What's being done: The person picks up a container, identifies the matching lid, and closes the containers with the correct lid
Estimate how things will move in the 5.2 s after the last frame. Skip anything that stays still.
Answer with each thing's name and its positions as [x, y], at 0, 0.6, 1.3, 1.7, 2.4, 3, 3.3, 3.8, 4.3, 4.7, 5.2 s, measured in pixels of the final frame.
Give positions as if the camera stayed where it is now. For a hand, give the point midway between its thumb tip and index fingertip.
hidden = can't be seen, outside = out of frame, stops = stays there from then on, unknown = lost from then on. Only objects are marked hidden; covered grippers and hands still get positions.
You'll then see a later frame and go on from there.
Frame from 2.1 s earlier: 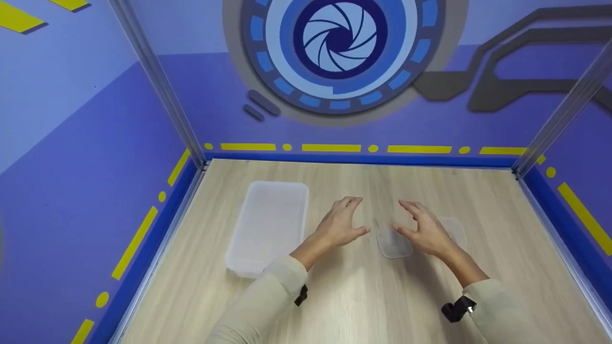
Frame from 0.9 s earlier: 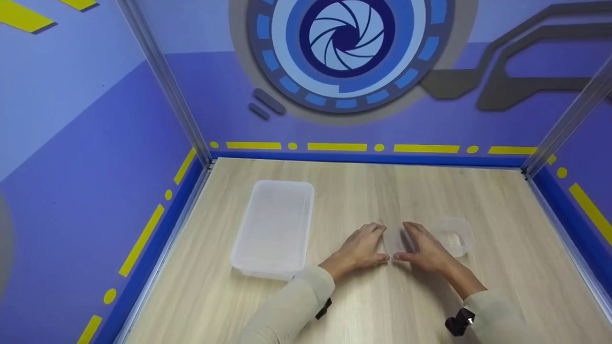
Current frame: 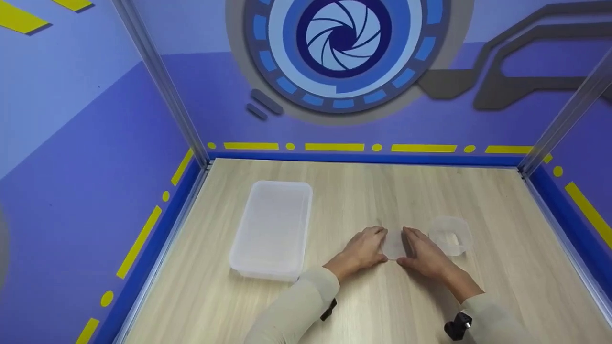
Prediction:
small square translucent plastic lid: [393, 244] [393, 245] [390, 245] [392, 243] [389, 231] [387, 226] [387, 224] [389, 216] [388, 216] [391, 214] [399, 209]
left hand: [389, 246] [391, 248] [387, 247] [388, 242] [384, 230] [381, 225] [378, 224] [378, 216] [375, 216] [377, 213] [385, 207]
right hand: [404, 245] [402, 246] [396, 246] [399, 242] [400, 233] [402, 228] [403, 227] [407, 221] [407, 222] [410, 218] [420, 210]

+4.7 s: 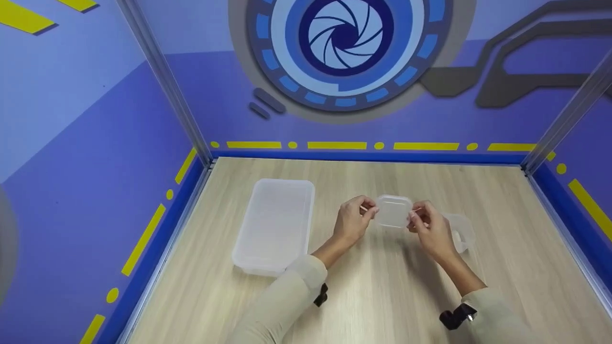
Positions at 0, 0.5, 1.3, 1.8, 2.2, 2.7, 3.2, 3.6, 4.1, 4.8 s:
small square translucent plastic lid: [393, 211] [402, 206] [424, 198] [440, 205] [449, 211] [457, 222] [456, 226] stops
left hand: [379, 211] [388, 205] [409, 199] [425, 207] [433, 215] [441, 224] [441, 228] stops
right hand: [412, 215] [422, 208] [445, 198] [461, 203] [471, 211] [477, 222] [478, 225] [476, 228] stops

